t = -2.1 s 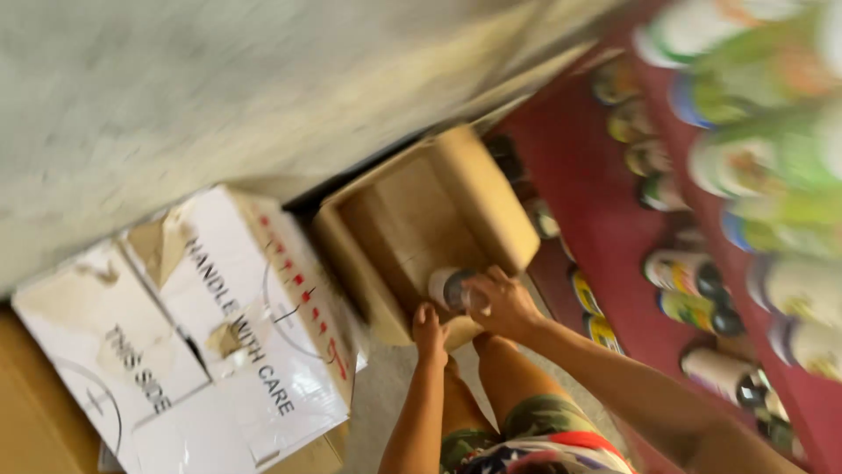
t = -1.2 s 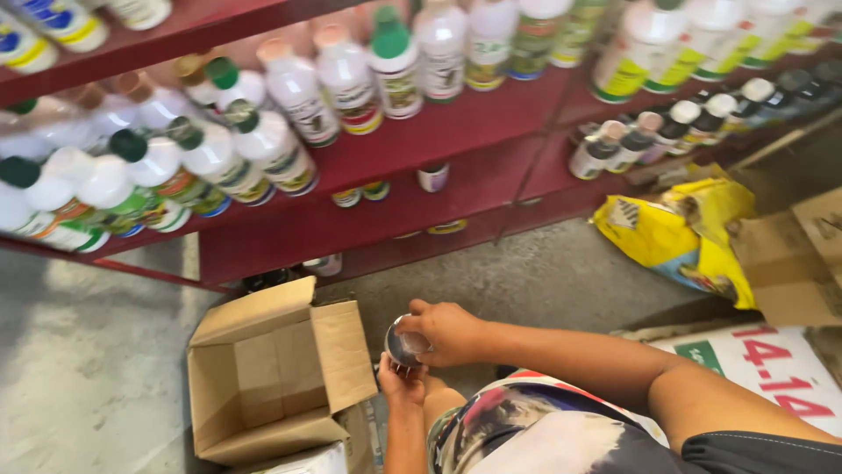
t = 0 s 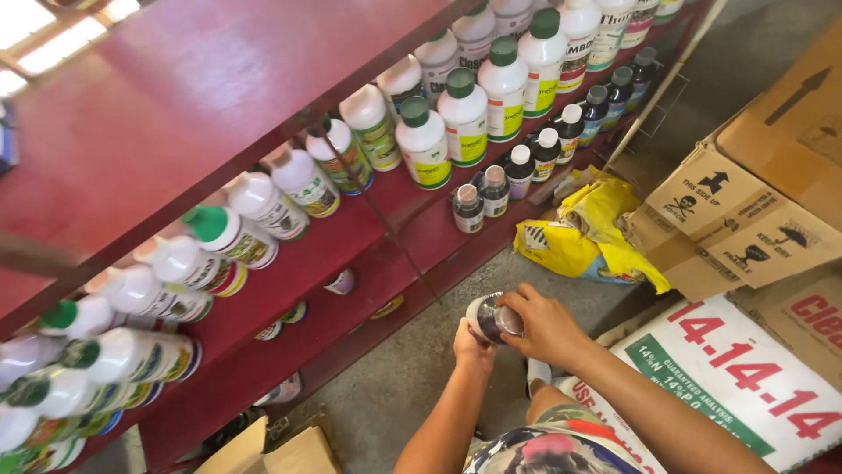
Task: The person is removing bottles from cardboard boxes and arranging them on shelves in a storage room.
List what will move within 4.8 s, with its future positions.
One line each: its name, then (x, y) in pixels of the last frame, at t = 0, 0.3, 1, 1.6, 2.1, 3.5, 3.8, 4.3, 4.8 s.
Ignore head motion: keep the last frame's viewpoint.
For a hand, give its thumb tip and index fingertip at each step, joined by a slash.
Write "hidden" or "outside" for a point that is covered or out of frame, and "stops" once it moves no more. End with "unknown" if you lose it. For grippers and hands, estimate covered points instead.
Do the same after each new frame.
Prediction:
small dark bottle with white label and clear cap: (492, 319) (507, 253) (501, 204) (478, 205) hidden (475, 217) stops
small dark bottle with white label and clear cap: (467, 209) (467, 209) (472, 208) hidden hidden (447, 213) stops
left hand: (469, 316)/(483, 308) (489, 261)/(505, 256) (483, 200)/(463, 198) (458, 204)/(444, 196) (456, 188)/(441, 175) (489, 283)/(470, 264) (477, 351)/(452, 335) outside outside
right hand: (504, 341)/(500, 306) (523, 256)/(518, 229) (504, 204)/(503, 186) (479, 202)/(478, 185) (468, 197)/(466, 192) (495, 285)/(478, 256) (481, 355)/(459, 326) outside outside

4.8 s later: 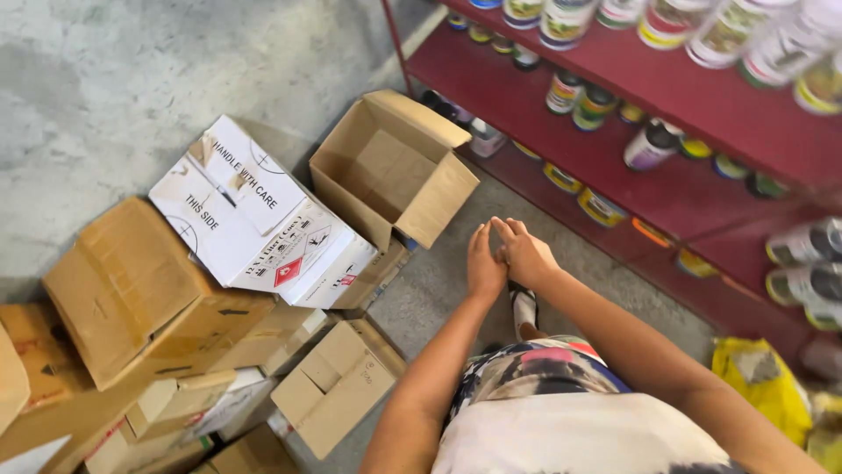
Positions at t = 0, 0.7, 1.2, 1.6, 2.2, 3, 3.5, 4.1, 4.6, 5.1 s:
brown cardboard box with skull sticker: (389, 169) (389, 169) (372, 149) (379, 159) (394, 175) (398, 181) (398, 177) (407, 186) (383, 177) (387, 179)
left hand: (502, 248)/(489, 222) (421, 188)/(404, 183) (393, 212)/(380, 217) (398, 216)/(381, 231) (391, 225)/(393, 218) (427, 234)/(432, 243) (423, 230)/(429, 239) (424, 226)/(428, 230) (423, 230)/(426, 232) (403, 246)/(403, 249)
right hand: (501, 255)/(497, 219) (433, 181)/(425, 150) (415, 167)/(420, 146) (429, 157)/(446, 139) (466, 185)/(461, 166) (387, 122)/(393, 109) (394, 123)/(396, 110) (488, 165)/(490, 167) (422, 186)/(412, 167) (429, 172)/(438, 144)

